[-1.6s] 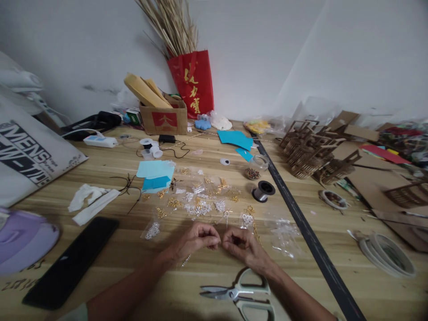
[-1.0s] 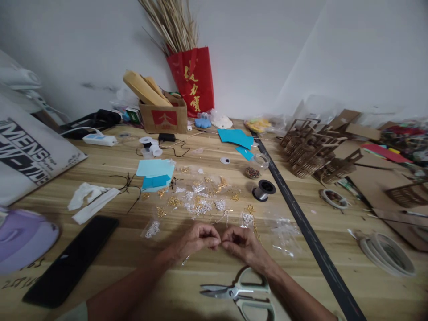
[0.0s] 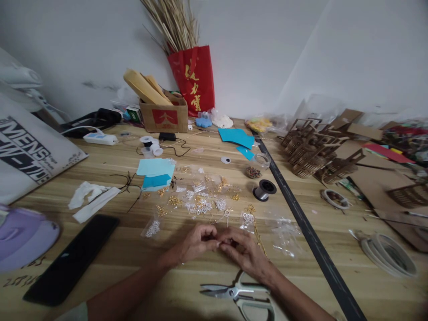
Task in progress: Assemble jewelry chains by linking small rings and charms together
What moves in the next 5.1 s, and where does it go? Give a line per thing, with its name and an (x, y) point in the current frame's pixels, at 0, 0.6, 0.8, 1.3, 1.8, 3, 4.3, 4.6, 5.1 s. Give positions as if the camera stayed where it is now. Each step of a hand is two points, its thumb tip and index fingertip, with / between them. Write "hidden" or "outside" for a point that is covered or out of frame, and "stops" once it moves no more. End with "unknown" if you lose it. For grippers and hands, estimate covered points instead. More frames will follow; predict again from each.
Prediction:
left hand: (222, 245)/(215, 247) (224, 246)/(214, 247) (225, 246)/(218, 248) (226, 249)/(219, 249) (217, 248)/(211, 248) (210, 249)/(207, 254) (212, 253)/(212, 258) (212, 252)/(212, 257) (212, 251)/(212, 254)
right hand: (221, 246)/(218, 247) (223, 245)/(216, 247) (223, 243)/(218, 247) (223, 242)/(220, 249) (244, 233)/(241, 234) (254, 238)/(254, 240) unknown

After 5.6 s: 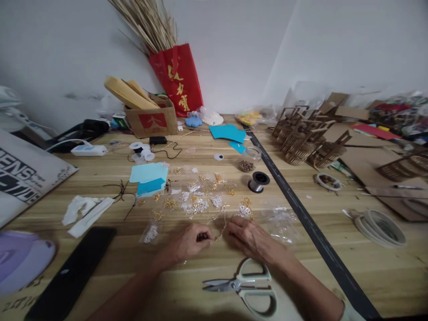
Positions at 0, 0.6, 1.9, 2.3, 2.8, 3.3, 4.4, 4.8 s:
thin chain with ring clasp: (224, 225) (223, 225) (223, 215) (225, 215) (224, 221) (225, 217) (223, 222) (222, 224)
left hand: (209, 243)/(211, 246) (212, 239)/(214, 244) (214, 244)/(210, 250) (216, 242)/(209, 248) (215, 241)/(214, 247) (217, 239)/(214, 244) (217, 240)/(215, 247) (217, 234)/(214, 242)
right hand: (229, 235)/(230, 241) (225, 238)/(225, 242) (217, 240)/(217, 244) (218, 239)/(218, 242) (223, 232)/(223, 236) (222, 230)/(223, 235) (223, 229)/(219, 223) (230, 227)/(222, 222)

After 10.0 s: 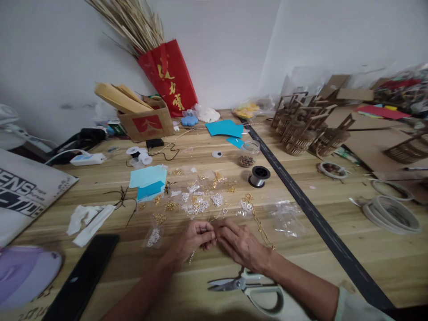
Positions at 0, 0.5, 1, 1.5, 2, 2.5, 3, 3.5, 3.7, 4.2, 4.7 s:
thin chain with ring clasp: (224, 214) (224, 213) (224, 212) (224, 214) (224, 214) (225, 212) (225, 212) (225, 213) (225, 213) (222, 234) (221, 236)

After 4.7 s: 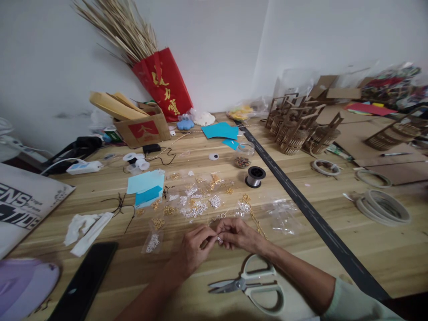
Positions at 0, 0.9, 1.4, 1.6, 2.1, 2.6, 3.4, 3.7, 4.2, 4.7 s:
thin chain with ring clasp: (219, 237) (219, 236) (218, 232) (218, 232) (217, 234) (221, 219) (221, 218) (219, 228) (220, 220) (220, 220)
left hand: (214, 235)/(217, 242) (213, 234)/(215, 240) (214, 231)/(215, 238) (215, 232)/(212, 237) (217, 233)/(211, 234) (220, 237)/(213, 237) (218, 237)/(215, 240) stops

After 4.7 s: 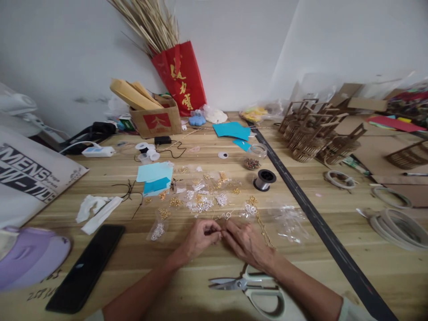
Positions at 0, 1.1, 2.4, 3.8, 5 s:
thin chain with ring clasp: (227, 218) (222, 230) (223, 225) (226, 217) (226, 217)
left hand: (226, 235)/(220, 237) (216, 233)/(219, 239) (222, 234)/(218, 232) (224, 239)/(218, 234) (217, 232)/(222, 236)

